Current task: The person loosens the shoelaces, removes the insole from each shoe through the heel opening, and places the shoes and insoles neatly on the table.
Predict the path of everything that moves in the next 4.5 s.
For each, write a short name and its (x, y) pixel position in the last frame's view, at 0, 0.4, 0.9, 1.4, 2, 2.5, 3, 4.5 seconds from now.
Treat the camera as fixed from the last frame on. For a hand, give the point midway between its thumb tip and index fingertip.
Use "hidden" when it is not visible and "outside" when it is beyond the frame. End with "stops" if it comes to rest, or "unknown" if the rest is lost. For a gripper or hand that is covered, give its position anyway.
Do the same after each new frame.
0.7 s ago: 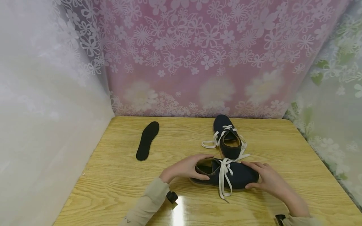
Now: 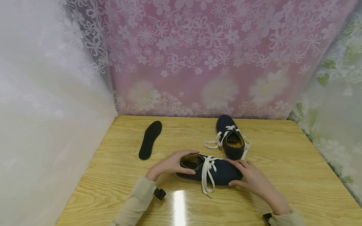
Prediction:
navy canvas shoe: (209, 170) (203, 167) (195, 163) (192, 160) stops
white shoelace: (208, 169) (201, 166) (193, 162) (191, 159) (191, 157) stops
left hand: (201, 161) (195, 158) (187, 155) (185, 152) (184, 151) (185, 148) (185, 146) (191, 150)
right hand: (230, 171) (225, 168) (217, 164) (205, 157) (200, 152) stops

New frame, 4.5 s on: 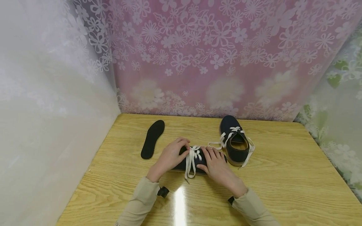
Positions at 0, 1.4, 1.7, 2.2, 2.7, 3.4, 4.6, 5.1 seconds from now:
left hand: (194, 151) (192, 150) (194, 150) (186, 138) (191, 148) (185, 136) (186, 137) (192, 149)

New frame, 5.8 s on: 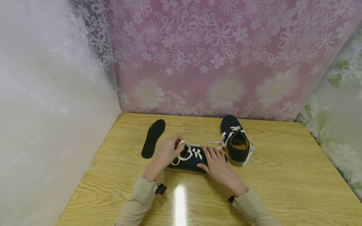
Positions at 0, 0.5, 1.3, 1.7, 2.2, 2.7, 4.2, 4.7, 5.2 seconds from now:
white shoelace: (188, 153) (188, 148) (190, 148) (189, 153) (188, 154) (193, 154) (196, 163) stops
left hand: (188, 144) (190, 134) (190, 130) (176, 142) (176, 139) (199, 146) (200, 154) (196, 151) (201, 156)

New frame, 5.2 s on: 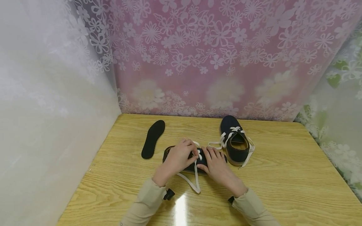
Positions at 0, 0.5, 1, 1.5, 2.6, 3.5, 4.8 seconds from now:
left hand: (201, 156) (196, 151) (199, 151) (206, 153) (193, 138) (192, 150) (193, 146)

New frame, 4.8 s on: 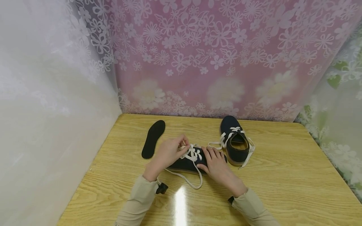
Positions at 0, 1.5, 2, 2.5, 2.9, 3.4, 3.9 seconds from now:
white shoelace: (192, 156) (190, 157) (192, 159) (190, 166) (191, 166) (191, 166) (188, 162)
left hand: (193, 146) (192, 141) (193, 150) (193, 156) (193, 156) (196, 156) (192, 141)

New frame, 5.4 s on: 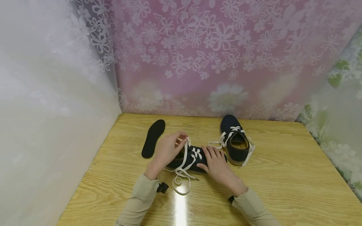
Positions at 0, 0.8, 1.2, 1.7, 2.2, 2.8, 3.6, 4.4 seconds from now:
left hand: (191, 139) (193, 142) (189, 157) (194, 143) (191, 151) (195, 137) (188, 151) (186, 150)

